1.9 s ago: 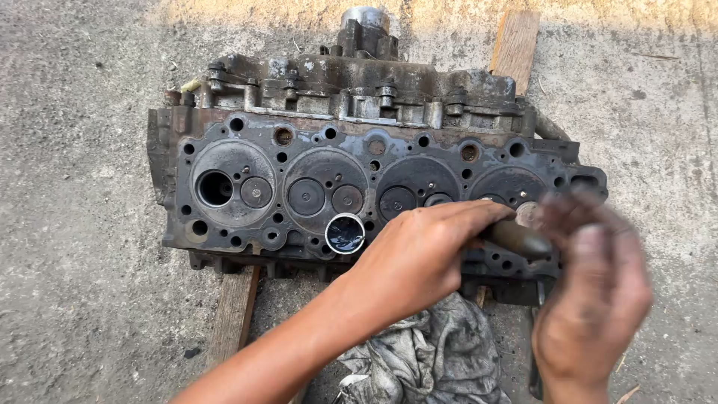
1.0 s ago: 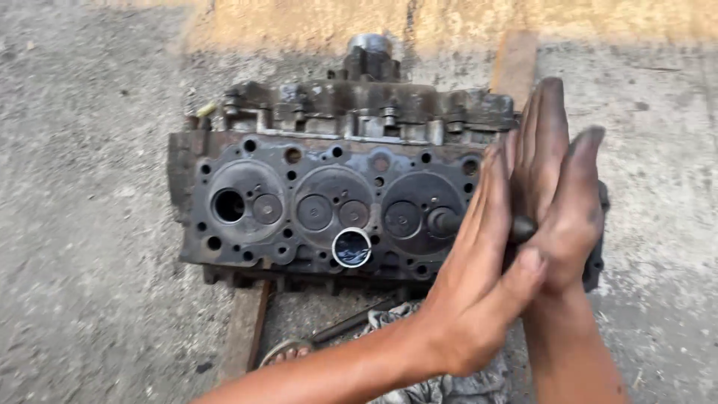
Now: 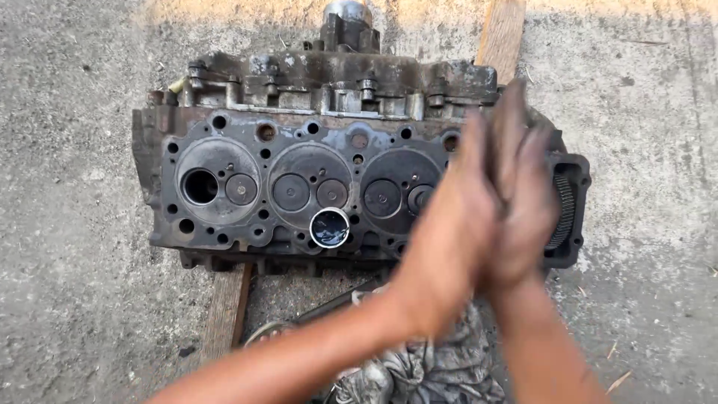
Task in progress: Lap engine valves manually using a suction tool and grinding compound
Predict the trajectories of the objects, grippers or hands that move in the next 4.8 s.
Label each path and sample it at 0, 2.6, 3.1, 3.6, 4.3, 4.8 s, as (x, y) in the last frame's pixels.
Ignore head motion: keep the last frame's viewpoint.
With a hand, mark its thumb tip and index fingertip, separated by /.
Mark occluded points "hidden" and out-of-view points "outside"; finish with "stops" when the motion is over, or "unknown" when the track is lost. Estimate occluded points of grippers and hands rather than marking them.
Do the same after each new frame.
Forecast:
black suction lapping tool: (424, 200) (424, 240) (429, 237) (439, 232) (453, 229) (482, 230)
dirty gray rag: (426, 365) (411, 346) (409, 376) stops
right hand: (512, 152)/(506, 92) (426, 392)/(416, 367) (503, 253)/(488, 144) (507, 249)/(477, 158) (476, 252)/(473, 165) (538, 141)/(499, 92)

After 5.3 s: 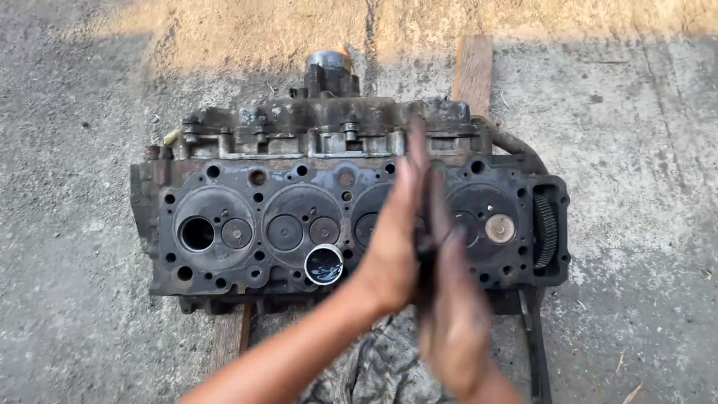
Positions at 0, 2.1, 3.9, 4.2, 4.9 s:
black suction lapping tool: (424, 241) (421, 233) hidden (432, 211) (419, 210)
left hand: (451, 215)/(441, 151) (399, 115)/(393, 83) (418, 141)/(428, 100) (444, 184)/(450, 126) (438, 184)/(446, 129)
right hand: (485, 202)/(452, 148) (454, 230)/(437, 170) (511, 216)/(459, 149) (520, 179)/(465, 135) (545, 123)/(487, 105)

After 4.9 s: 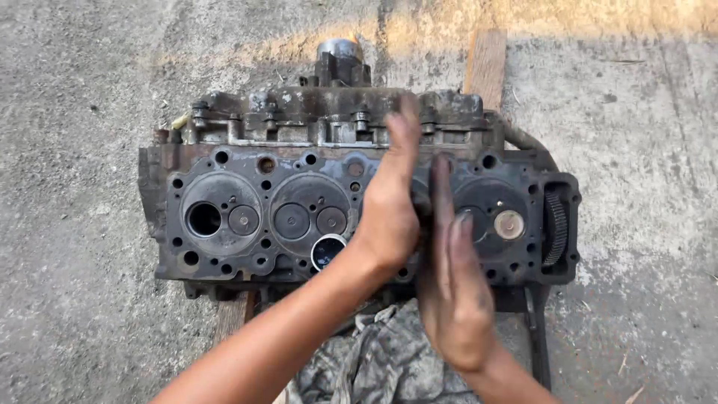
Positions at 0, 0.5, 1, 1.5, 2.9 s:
black suction lapping tool: (422, 203) (463, 204) (469, 228) (424, 221) (470, 235)
dirty gray rag: (379, 361) (379, 361) (379, 361) (379, 361) (402, 365)
left hand: (448, 173)/(454, 118) (433, 178)/(448, 125) (458, 274)/(462, 208) (468, 168)/(456, 88) unknown
right hand: (557, 112)/(496, 95) (504, 155)/(465, 112) (512, 133)/(467, 117) (511, 212)/(476, 146) outside/(407, 390)

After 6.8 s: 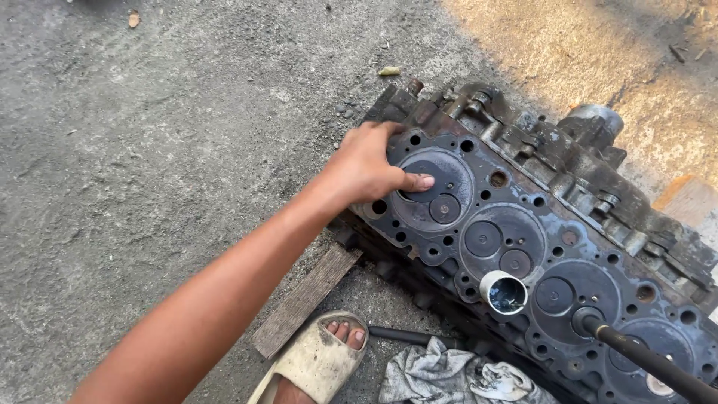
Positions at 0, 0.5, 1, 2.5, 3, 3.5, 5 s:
black suction lapping tool: (651, 361) (651, 361) outside outside outside outside outside
dark engine valve with wide head: (418, 181) (414, 189) (377, 218) stops
left hand: (425, 187)/(399, 132) (420, 192)/(388, 125) outside outside outside outside outside

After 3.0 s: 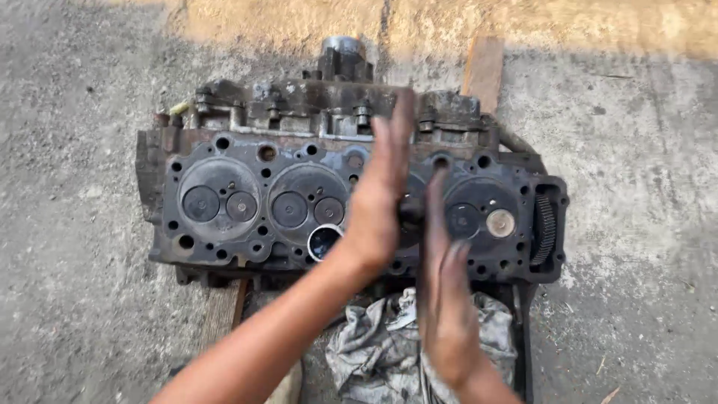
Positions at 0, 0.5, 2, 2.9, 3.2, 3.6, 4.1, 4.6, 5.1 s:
black suction lapping tool: (411, 211) (457, 219) (530, 272) (460, 399) outside (333, 265) (409, 176) (475, 304) outside
dark engine valve with long stem: hidden hidden (418, 224) hidden hidden hidden (565, 11) outside outside
dirty gray rag: (398, 350) (398, 350) (398, 350) (398, 350) (398, 350) (398, 350) outside outside hidden
left hand: (375, 128)/(408, 82) (396, 210)/(412, 137) (327, 311)/(355, 268) unknown
right hand: (456, 247)/(432, 166) (497, 186)/(476, 121) (455, 268)/(465, 236) outside outside outside (395, 343)/(390, 378) outside/(524, 385) unknown

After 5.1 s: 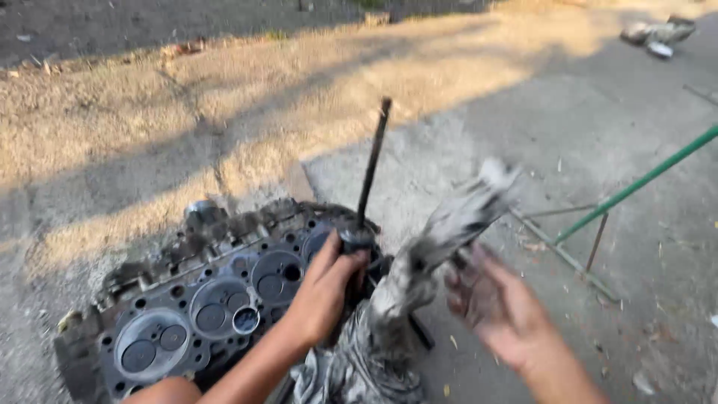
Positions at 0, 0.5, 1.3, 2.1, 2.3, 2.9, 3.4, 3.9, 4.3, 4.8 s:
black suction lapping tool: (353, 267) (349, 245) (362, 237) (366, 280) (376, 289) (373, 258) (356, 267) (372, 246) (381, 260) hidden
dark engine valve with long stem: (370, 177) (373, 172) (386, 165) (338, 149) (403, 176) (403, 174) (367, 148) (413, 169) (404, 167) (422, 179)
dirty gray rag: (398, 297) (365, 327) (411, 262) (404, 278) (412, 294) (404, 259) (401, 284) (431, 304) (443, 256) (405, 245)
left hand: (359, 256)/(372, 243) (353, 248)/(364, 246) (365, 240)/(380, 237) (375, 253)/(381, 238) (394, 276)/(400, 267) (424, 263)/(403, 242) (385, 247)/(381, 227) (405, 257)/(389, 248) (400, 244)/(402, 246) (401, 268)/(385, 220)
right hand: (497, 238)/(475, 224) (381, 304)/(396, 307) (490, 179)/(458, 169) (468, 236)/(444, 252) (432, 269)/(412, 218) (450, 231)/(433, 208) (441, 251)/(426, 244) (467, 281)/(437, 258) (461, 294)/(452, 252) (390, 264)/(387, 229)

